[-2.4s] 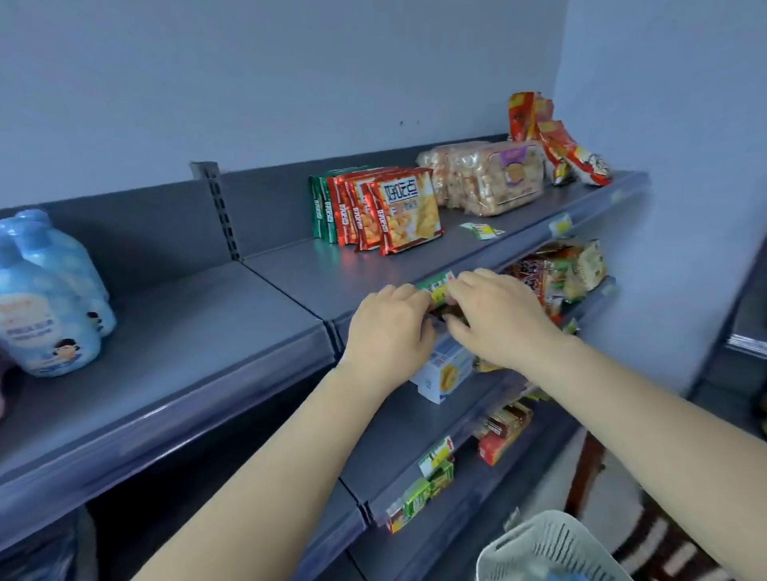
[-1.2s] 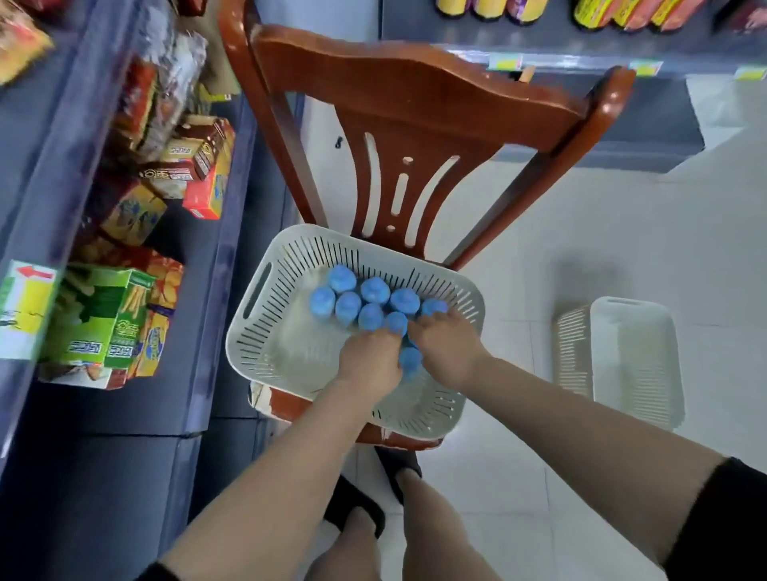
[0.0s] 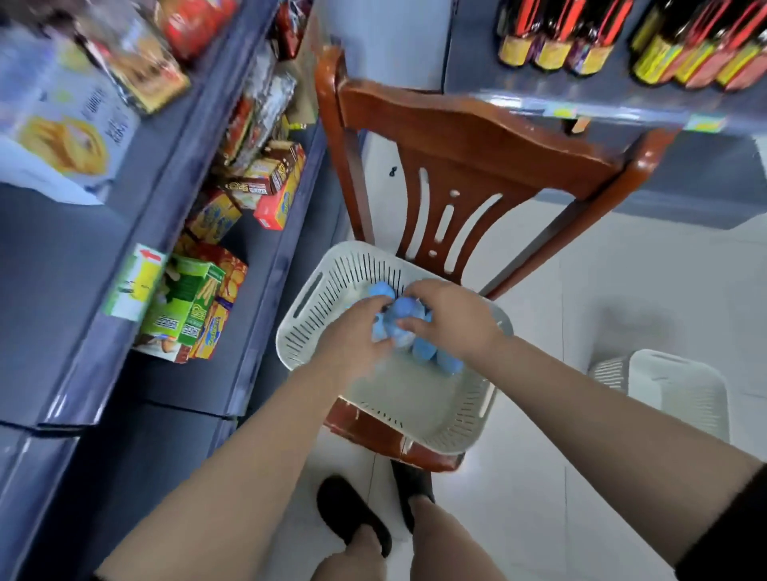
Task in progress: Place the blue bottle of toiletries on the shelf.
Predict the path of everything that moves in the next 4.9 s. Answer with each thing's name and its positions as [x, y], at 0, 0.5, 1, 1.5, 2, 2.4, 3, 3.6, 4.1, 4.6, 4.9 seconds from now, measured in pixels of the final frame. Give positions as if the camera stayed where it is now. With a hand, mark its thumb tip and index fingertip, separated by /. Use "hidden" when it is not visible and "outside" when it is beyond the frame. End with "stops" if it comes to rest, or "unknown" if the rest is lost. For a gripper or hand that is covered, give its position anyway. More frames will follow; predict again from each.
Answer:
blue body wash bottle: [399, 323] [186, 136] hidden hidden hidden hidden hidden hidden hidden hidden hidden
left hand: [396, 339]/[393, 301] [142, 165]/[73, 35] unknown
right hand: [395, 313]/[400, 293] outside unknown

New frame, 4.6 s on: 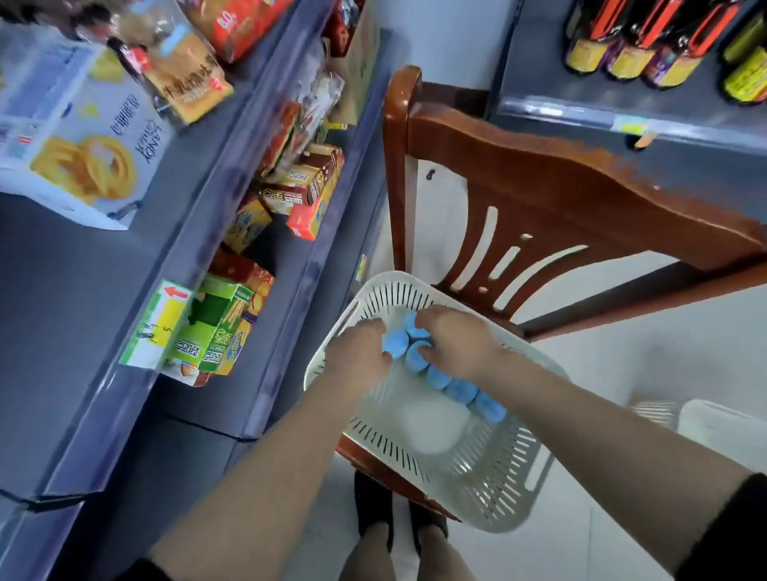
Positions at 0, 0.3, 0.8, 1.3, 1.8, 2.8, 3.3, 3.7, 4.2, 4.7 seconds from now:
blue body wash bottle: [394, 344] [396, 345] [391, 347] [335, 282] hidden hidden hidden hidden hidden hidden
left hand: [383, 348]/[382, 327] [390, 362]/[382, 338] [385, 362]/[382, 343] [343, 300]/[324, 253] unknown
right hand: [421, 337]/[417, 318] [410, 343]/[406, 327] [393, 336]/[394, 326] [299, 275]/[326, 238] unknown

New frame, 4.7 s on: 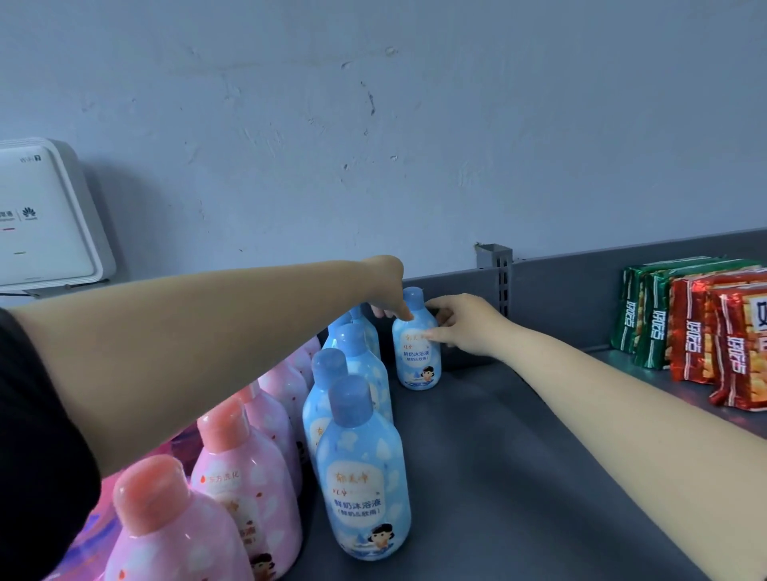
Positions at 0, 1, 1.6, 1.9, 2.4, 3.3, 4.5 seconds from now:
blue body wash bottle: [416, 340] [491, 442] stops
left hand: [413, 312]/[394, 313] outside unknown
right hand: [421, 329]/[417, 309] outside unknown

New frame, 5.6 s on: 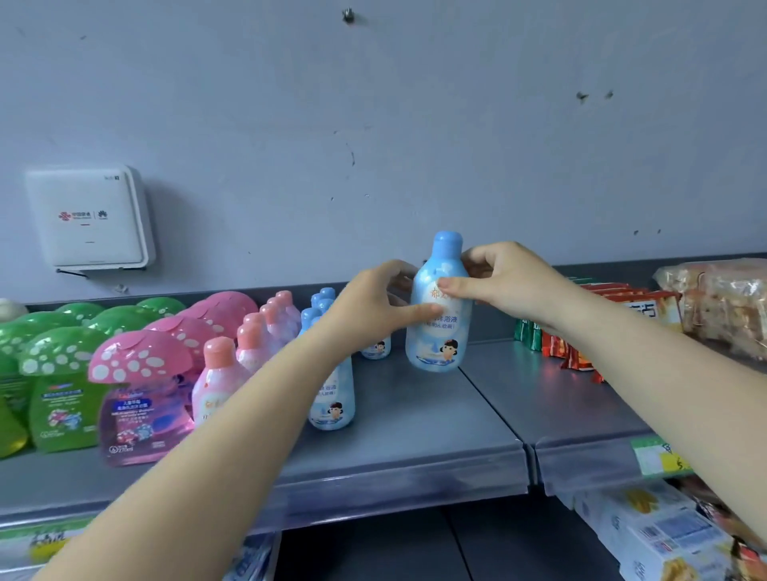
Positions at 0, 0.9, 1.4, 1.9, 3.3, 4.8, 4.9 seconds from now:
blue body wash bottle: [440, 303] [373, 315] [367, 328] stops
left hand: [446, 310]/[429, 282] [365, 305]/[359, 298] [360, 317]/[351, 311] [367, 273]/[359, 273] outside outside outside
right hand: [433, 284]/[436, 276] [366, 309]/[370, 297] [360, 322]/[364, 309] [386, 289]/[391, 280] outside outside outside

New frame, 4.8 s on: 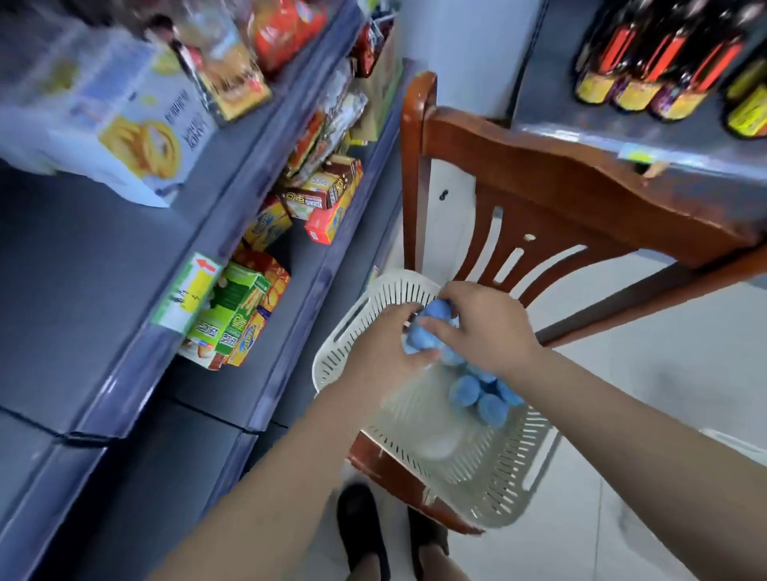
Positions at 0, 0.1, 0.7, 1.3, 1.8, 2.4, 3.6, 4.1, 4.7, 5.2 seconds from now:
blue body wash bottle: [427, 328] [419, 302] hidden hidden hidden hidden hidden hidden hidden hidden
left hand: [442, 350]/[425, 309] [448, 328]/[420, 283] unknown
right hand: [417, 312]/[435, 299] [402, 280]/[432, 269] unknown

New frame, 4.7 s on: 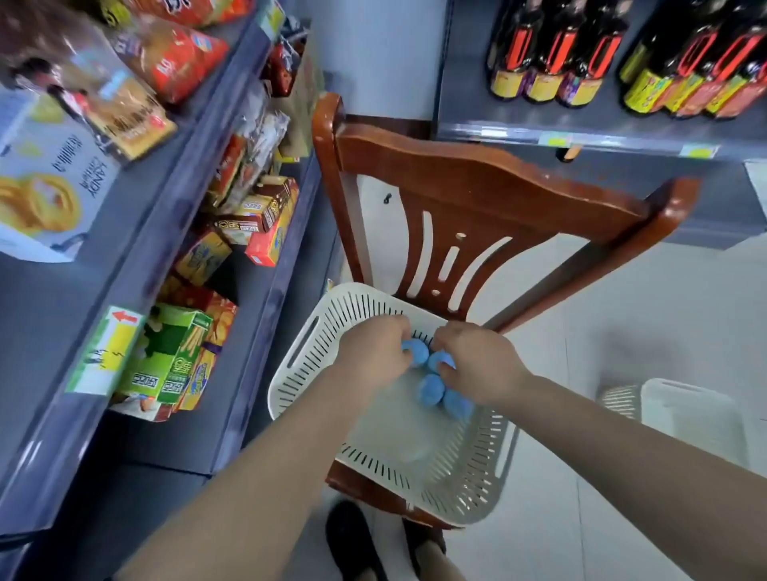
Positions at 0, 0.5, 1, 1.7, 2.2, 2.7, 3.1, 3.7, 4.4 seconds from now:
left hand: [409, 344]/[407, 334] [431, 381]/[427, 378] [413, 394]/[411, 378] unknown
right hand: [437, 352]/[435, 338] [432, 379]/[435, 370] [418, 379]/[419, 366] unknown

